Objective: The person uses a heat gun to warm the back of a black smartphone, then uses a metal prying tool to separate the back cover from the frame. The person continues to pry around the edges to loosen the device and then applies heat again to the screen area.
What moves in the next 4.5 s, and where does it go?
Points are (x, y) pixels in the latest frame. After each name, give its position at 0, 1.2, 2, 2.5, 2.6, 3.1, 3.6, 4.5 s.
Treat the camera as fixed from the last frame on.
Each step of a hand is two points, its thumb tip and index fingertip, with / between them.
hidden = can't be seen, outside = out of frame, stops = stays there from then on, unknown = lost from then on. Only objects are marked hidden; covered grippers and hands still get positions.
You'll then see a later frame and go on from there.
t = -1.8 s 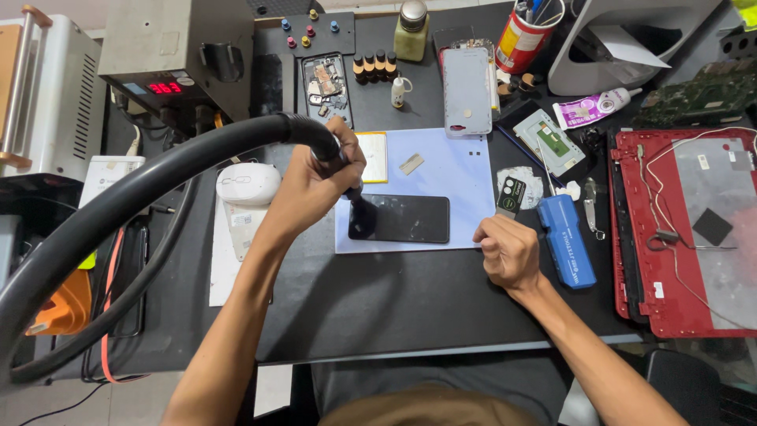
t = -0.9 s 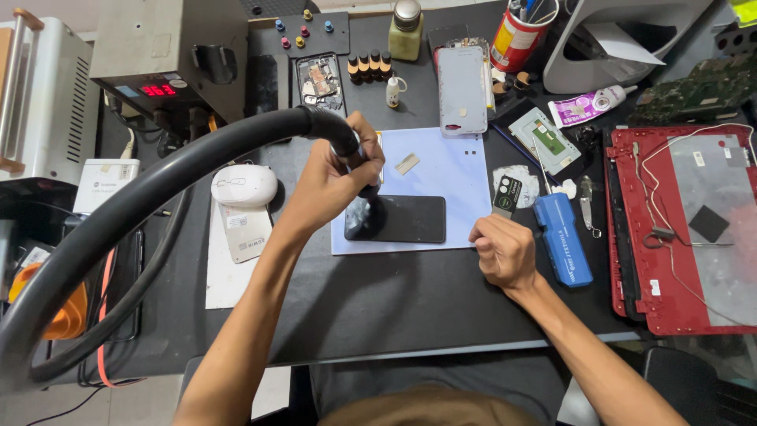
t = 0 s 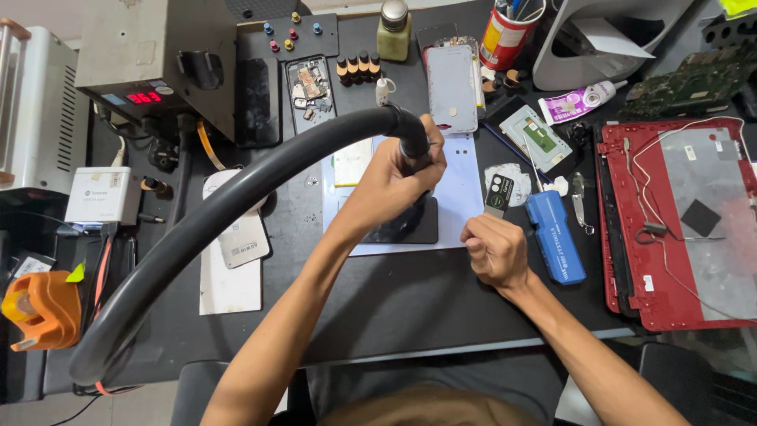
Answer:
black heat gun with hose: (414, 154) (320, 168) (308, 208) (323, 213) (331, 213) (369, 210) (412, 210) (413, 213)
left hand: (442, 173)/(433, 156) (348, 176)/(332, 167) (337, 217)/(318, 207) (351, 224)/(337, 217) (359, 226)/(343, 217) (396, 227)/(384, 217) (436, 233)/(428, 221) (434, 236)/(424, 226)

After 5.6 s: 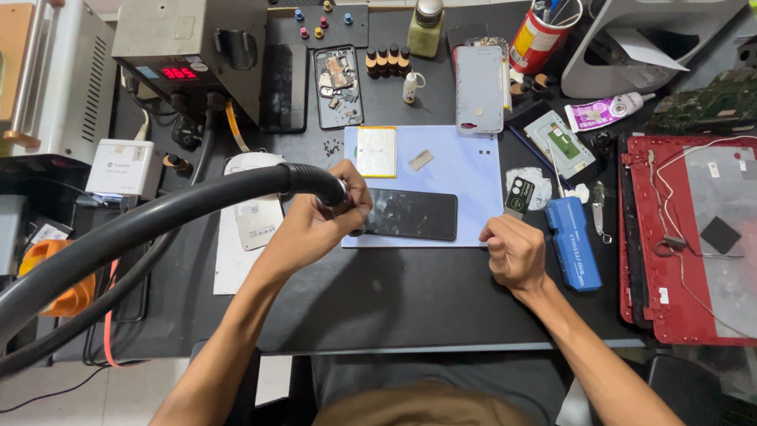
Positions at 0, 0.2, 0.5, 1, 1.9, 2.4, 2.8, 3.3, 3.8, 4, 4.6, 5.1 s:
black heat gun with hose: (338, 200) (333, 195) (331, 176) (342, 151) (335, 188) (327, 196) (326, 166) (352, 144) (394, 144) (407, 143) (398, 146) (355, 150)
left hand: (367, 214)/(352, 206) (363, 208)/(347, 199) (366, 187)/(348, 178) (367, 166)/(355, 151) (368, 203)/(352, 192) (360, 208)/(342, 198) (361, 179)/(343, 168) (379, 162)/(368, 148) (422, 159)/(410, 150) (432, 162)/(422, 149) (427, 161)/(413, 150) (379, 168)/(368, 154)

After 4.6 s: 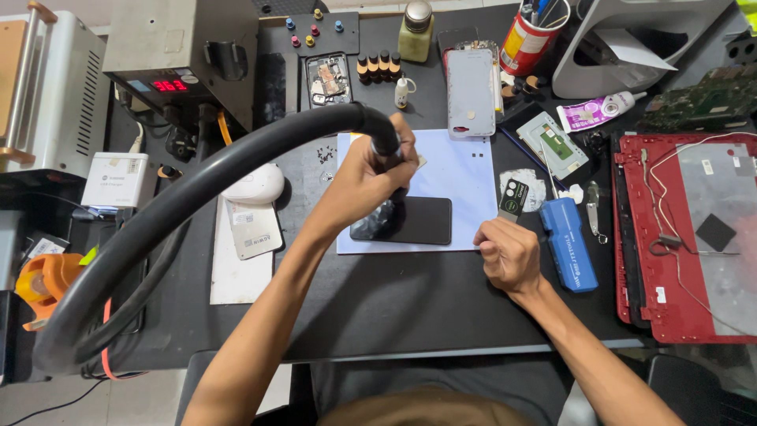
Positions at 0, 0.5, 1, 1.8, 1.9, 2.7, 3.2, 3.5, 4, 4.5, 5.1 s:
black heat gun with hose: (387, 151) (344, 157) (325, 182) (274, 196) (277, 135) (192, 46) (211, 46) (212, 56) stops
left hand: (418, 166)/(403, 155) (371, 173)/(359, 160) (356, 191)/(339, 180) (321, 177)/(299, 156) (327, 184)/(322, 158) (260, 259)/(253, 219) (358, 386)/(386, 361) (347, 254)/(346, 266) (354, 228)/(345, 223) (169, 225)/(141, 208) (154, 231)/(141, 219)
right hand: (484, 241)/(484, 245) (482, 240)/(485, 244) (482, 240)/(485, 244) (433, 223)/(433, 245) (396, 221)/(381, 252) (212, 117)/(221, 128) (219, 122)/(241, 130) (230, 136)/(257, 125) (297, 190)/(303, 142) (256, 286)/(224, 261) (262, 274)/(252, 255)

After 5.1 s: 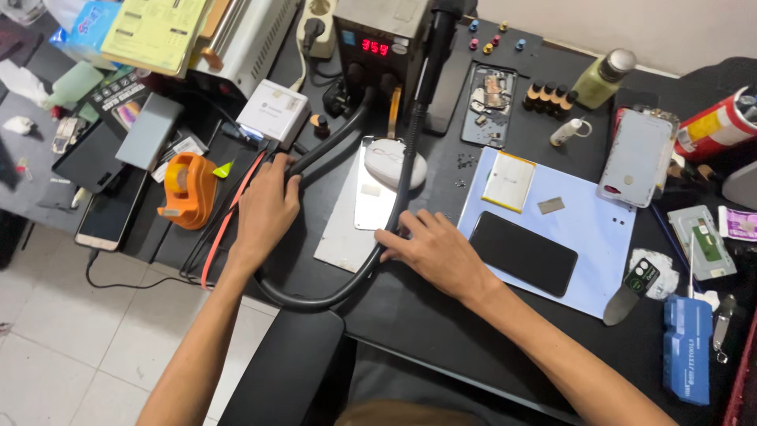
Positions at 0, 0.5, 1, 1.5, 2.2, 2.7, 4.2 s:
black smartphone: (524, 253) (524, 253) (524, 253) (524, 253) (517, 259) (552, 284) (538, 299)
flat metal prying tool with black handle: (632, 290) (632, 290) (632, 290) (632, 290) (627, 296) (603, 284) (613, 343)
left hand: (295, 177)/(289, 162) (291, 171)/(281, 158) (311, 193)/(300, 181) (467, 247)/(471, 198) (476, 270)/(493, 216) (530, 321)/(557, 245) (543, 262)/(569, 271)
right hand: (383, 260)/(381, 237) (385, 255)/(383, 234) (397, 271)/(389, 240) (491, 269)/(492, 245) (610, 311)/(653, 294) (624, 313)/(637, 303) (581, 303)/(591, 300)

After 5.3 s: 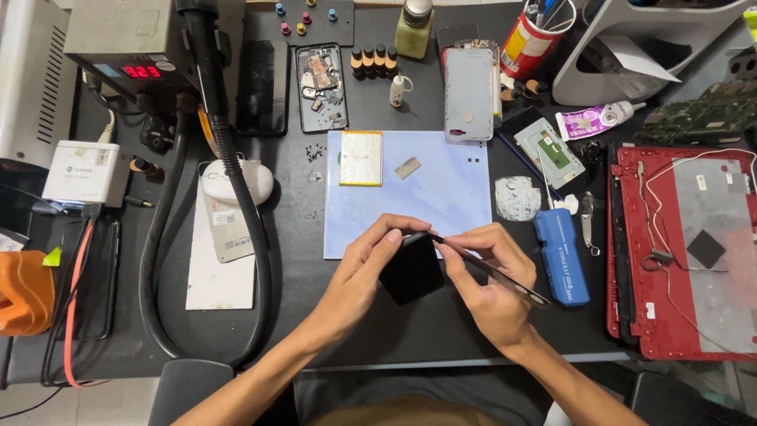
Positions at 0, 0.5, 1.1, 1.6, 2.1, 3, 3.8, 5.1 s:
flat metal prying tool with black handle: (490, 271) (488, 291) (481, 286) (476, 281) (473, 285) (504, 301) (486, 302) (498, 298)
left hand: (397, 233)/(426, 233) (400, 235)/(430, 242) (393, 225)/(423, 236) (391, 218)/(417, 226) (390, 227)/(411, 234) (415, 244)/(426, 249) (417, 251)/(428, 256) (415, 270)/(433, 264)
right hand: (446, 251)/(451, 243) (440, 255)/(447, 248) (436, 257)/(443, 252) (438, 259)/(442, 257) (432, 267)/(438, 261) (449, 273)/(459, 262) (439, 269)/(447, 261) (449, 277)/(454, 270)

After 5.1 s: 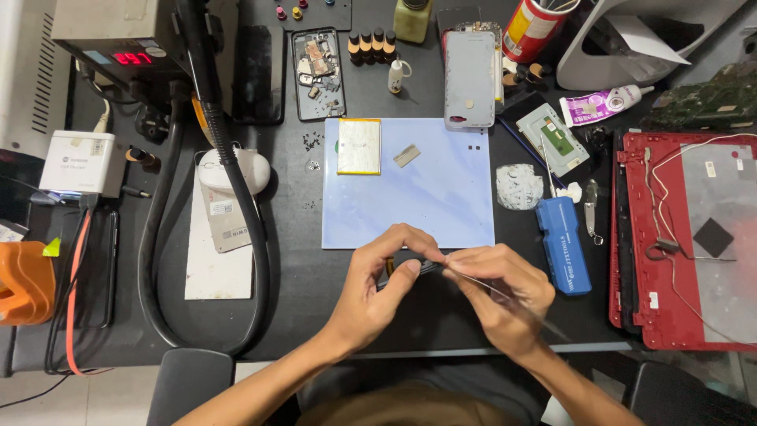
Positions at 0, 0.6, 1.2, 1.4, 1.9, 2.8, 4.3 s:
black smartphone: (410, 271) (400, 295) (397, 299) (396, 297) (401, 281) (413, 271) (423, 287)
flat metal prying tool with black handle: (503, 298) (508, 313) (503, 310) (503, 312) (508, 297) (513, 290) (484, 315)
left hand: (415, 268)/(434, 261) (406, 299)/(425, 289) (397, 302)/(417, 294) (399, 298)/(416, 293) (410, 278)/(422, 273) (422, 270)/(435, 268) (412, 227)/(461, 272)
right hand: (451, 273)/(457, 266) (441, 303)/(444, 292) (440, 305)/(441, 297) (439, 303)/(440, 293) (455, 306)/(450, 278) (463, 282)/(461, 268) (451, 311)/(441, 290)

